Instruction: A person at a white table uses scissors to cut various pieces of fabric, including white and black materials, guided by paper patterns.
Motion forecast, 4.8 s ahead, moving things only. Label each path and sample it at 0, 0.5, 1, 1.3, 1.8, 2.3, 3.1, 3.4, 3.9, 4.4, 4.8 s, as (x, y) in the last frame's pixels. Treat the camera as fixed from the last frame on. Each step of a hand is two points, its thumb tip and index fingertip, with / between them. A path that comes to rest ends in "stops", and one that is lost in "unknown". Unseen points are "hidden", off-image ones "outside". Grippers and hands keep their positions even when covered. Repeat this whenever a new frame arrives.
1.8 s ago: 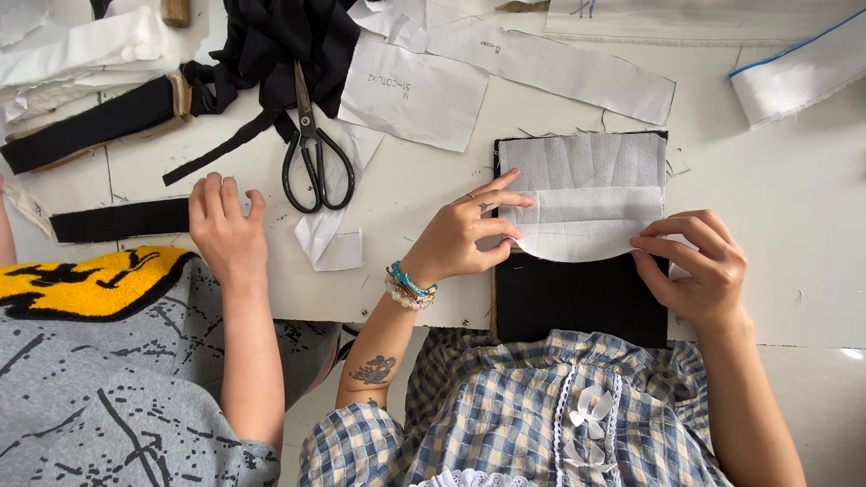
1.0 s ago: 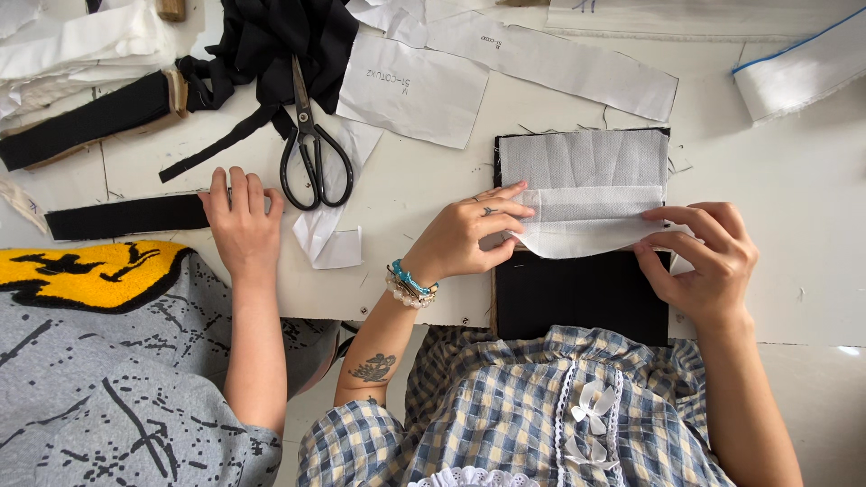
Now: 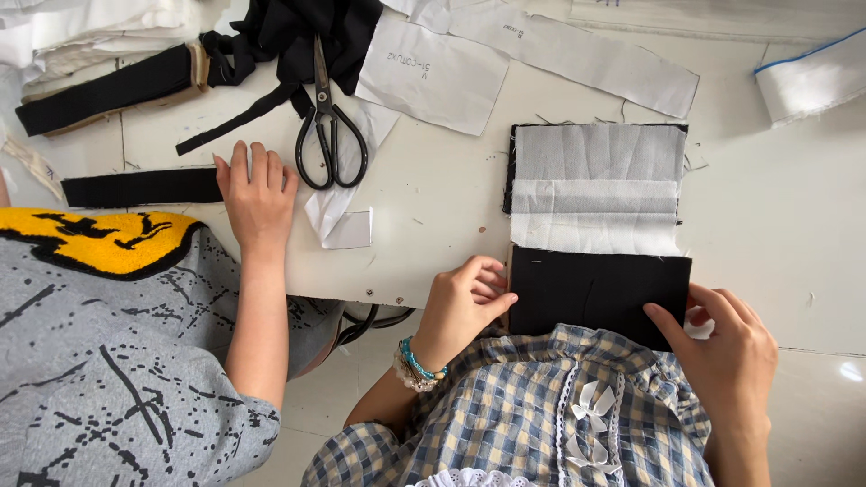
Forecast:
black metal scissors: (326, 114) (326, 114) (329, 115) (318, 116) (675, 261) (865, 308) (858, 177) outside stops
creased white interfacing piece: (594, 218) (594, 218) (594, 218) (594, 218) (594, 218) (616, 222) (623, 223) (500, 123) (511, 137) (480, 131) hidden
thin white interfacing piece: (598, 153) (598, 153) (598, 153) (598, 153) (598, 153) (598, 153) (598, 153) (598, 153) (592, 166) (512, 125) (436, 110)
left hand: (516, 301)/(504, 274) (381, 178)/(371, 164) (339, 153)/(321, 154) (338, 162)/(330, 167) (615, 318)/(618, 274) (602, 201)/(632, 189) (598, 189)/(589, 190) (474, 96)/(468, 95) (486, 103)/(489, 89) (490, 109)/(475, 118) (455, 90)/(410, 49)
right hand: (654, 308)/(677, 305) (722, 281)/(747, 260) (718, 249)/(733, 242) (720, 248)/(728, 243) (617, 309)/(601, 261) (816, 325)/(809, 290) (821, 196)/(842, 188) (680, 152)/(694, 133) (668, 148)/(670, 151) (647, 125)/(645, 111) (705, 167)/(708, 161)

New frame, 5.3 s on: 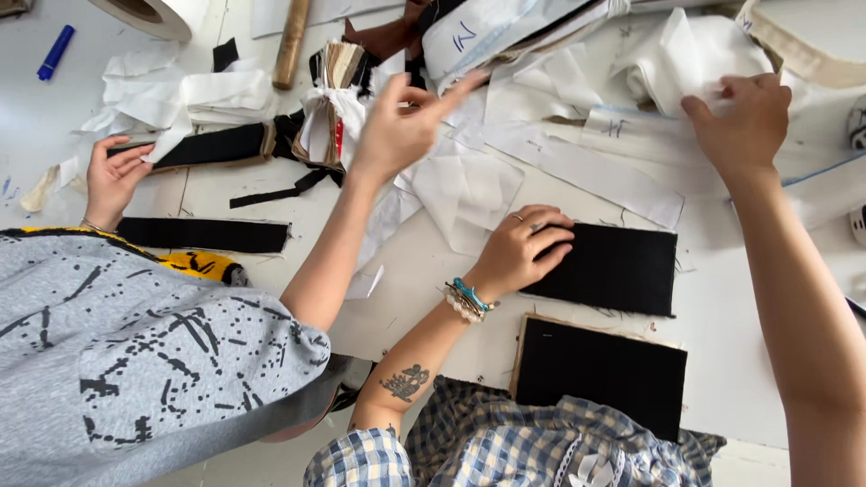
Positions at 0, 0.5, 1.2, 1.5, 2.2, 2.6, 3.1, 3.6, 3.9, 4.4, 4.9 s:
white interfacing rectangle: (704, 92) (606, 156) (560, 267) (556, 291) (608, 272) (606, 227) (607, 262) stops
left hand: (571, 241)/(571, 237) (567, 241)/(575, 209) (565, 275)/(576, 267) (567, 310)/(566, 313) (572, 281)/(575, 264) (556, 234)/(548, 218) (552, 254)/(543, 208) (548, 253)/(538, 210) (546, 254)/(535, 212) stops
right hand: (693, 99)/(720, 88) (625, 164)/(619, 170) (615, 223)/(578, 224) (587, 306)/(563, 241) (673, 255)/(634, 255) (663, 230)/(669, 224) (667, 269)/(673, 271) (676, 264)/(681, 266) stops

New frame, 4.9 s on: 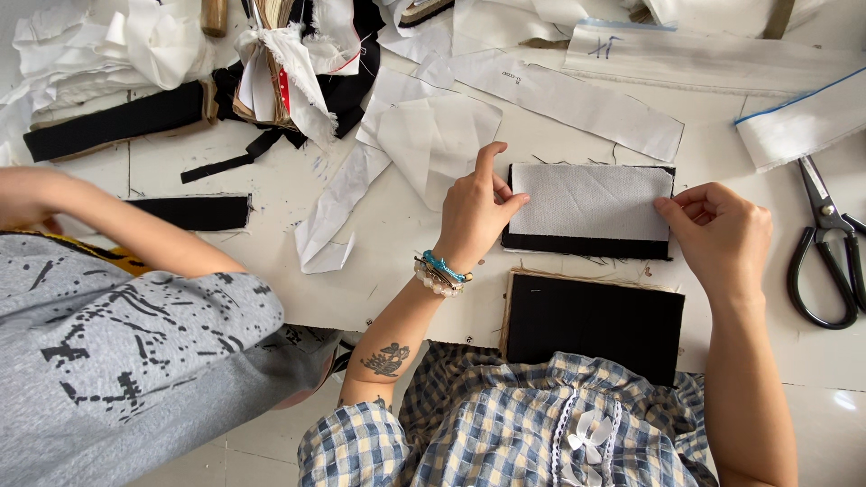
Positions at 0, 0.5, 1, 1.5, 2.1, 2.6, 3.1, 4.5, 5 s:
black metal scissors: (831, 227) (831, 227) (819, 229) (815, 266) (786, 338) (714, 304) (722, 296) (629, 392) (602, 384)
thin white interfacing piece: (429, 146) (429, 146) (430, 146) (368, 129) (528, 243) (614, 335) (611, 304) (502, 251) (508, 256)
left hand: (525, 199)/(505, 151) (532, 198)/(528, 188) (434, 176)/(400, 146) (359, 140)/(360, 140) (520, 270)/(521, 237) (596, 357)/(626, 378) (588, 340)/(569, 274) (508, 293)/(479, 228) (507, 310)/(487, 220)
right hand: (661, 202)/(672, 206) (693, 194)/(714, 187) (807, 277)/(830, 269) (807, 319)/(830, 283) (760, 359)/(722, 354) (629, 344)/(652, 339) (630, 319)/(652, 321) (601, 410)/(636, 369) (618, 444)/(562, 349)

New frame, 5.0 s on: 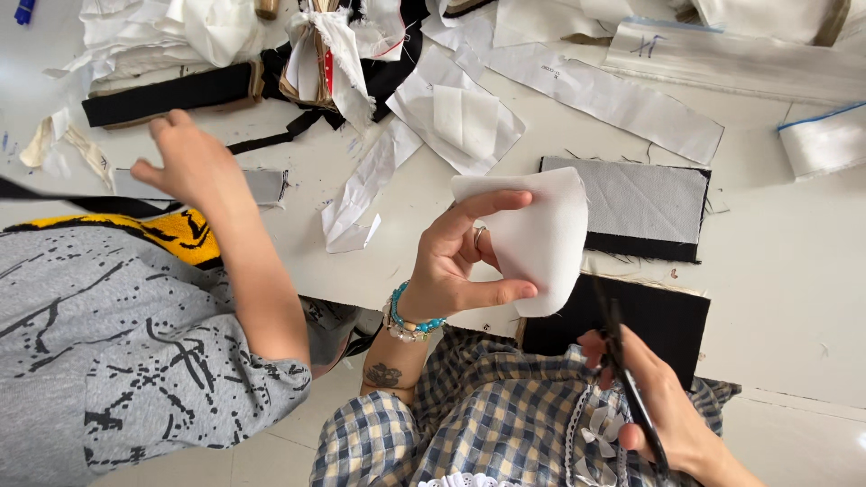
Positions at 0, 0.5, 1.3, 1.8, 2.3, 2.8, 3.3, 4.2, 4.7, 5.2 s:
black metal scissors: (622, 372) (610, 381) (605, 381) (602, 371) (607, 382) stops
thin white interfacing piece: (539, 237) (556, 250) (555, 254) (548, 248) (555, 262) (564, 274) (560, 274) (572, 284) (562, 282) (575, 292)
left hand: (533, 292)/(520, 202) (549, 303)/(542, 221) (555, 307)/(544, 226) (551, 307)/(540, 222) (554, 329)/(556, 235) (558, 345)/(564, 247) (560, 339)/(559, 253) (570, 352)/(571, 272) (566, 343)/(561, 264) (572, 355)/(571, 279)
right hand: (634, 433)/(582, 343) (617, 425)/(591, 395) (595, 397)/(602, 398) (598, 394)/(601, 395) (607, 396)/(594, 393) stops

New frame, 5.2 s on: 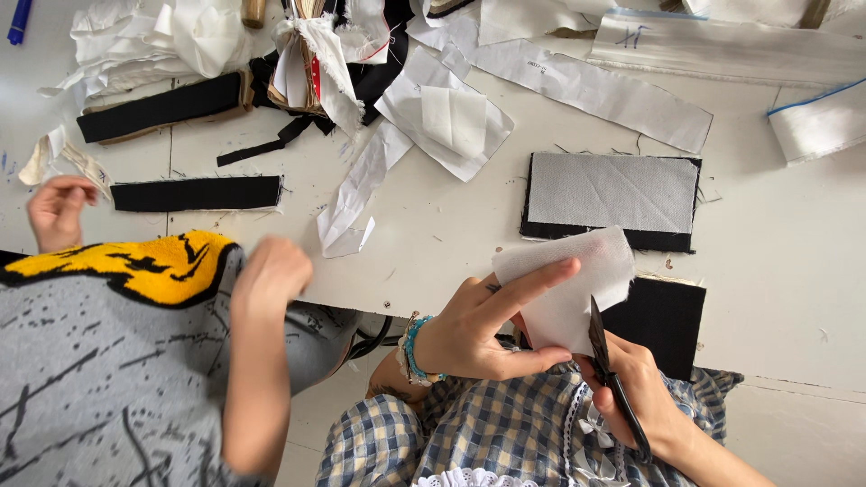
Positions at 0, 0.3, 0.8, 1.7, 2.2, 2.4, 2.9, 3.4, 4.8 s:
thin white interfacing piece: (568, 285) (568, 281) (568, 281) (564, 286) (568, 281) (565, 290) (557, 275) (566, 290) (576, 304)
left hand: (568, 349)/(563, 273) (569, 343)/(561, 269) (568, 345)/(561, 275) (563, 363)/(566, 278) (565, 368)/(565, 290) (571, 386)/(566, 279) (570, 310)/(570, 278) (577, 342)/(569, 279) (599, 355)/(575, 274)
right hand: (604, 393)/(598, 389) (608, 392)/(597, 387) (600, 394)/(589, 383) (602, 397)/(594, 388) (607, 392)/(598, 392) (604, 389)/(601, 389) (597, 387)/(598, 388) (602, 403)/(583, 379) (625, 422)/(601, 399)

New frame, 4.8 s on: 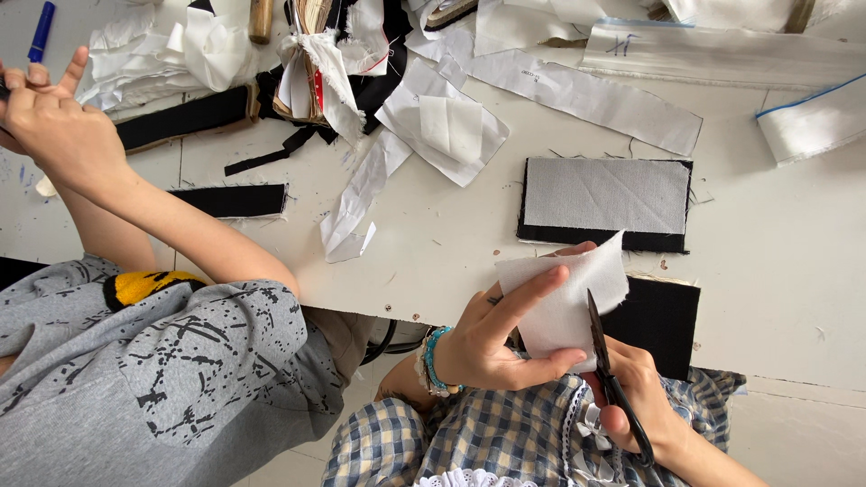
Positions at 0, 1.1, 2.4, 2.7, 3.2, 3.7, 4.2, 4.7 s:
thin white interfacing piece: (566, 300) (573, 310) (576, 282) (584, 286) (568, 282) (588, 299) (563, 289) (569, 292)
left hand: (590, 350)/(562, 270) (591, 364)/(573, 278) (569, 319)/(534, 236) (586, 314)/(566, 247) (577, 311)/(570, 246) (542, 323)/(624, 243) (550, 322)/(592, 280) (571, 304)/(570, 298)
right hand: (619, 418)/(599, 399) (632, 419)/(591, 386) (618, 404)/(601, 390) (619, 401)/(605, 389) (610, 403)/(602, 389) (614, 413)/(602, 401) (620, 415)/(606, 407) (625, 415)/(605, 408)

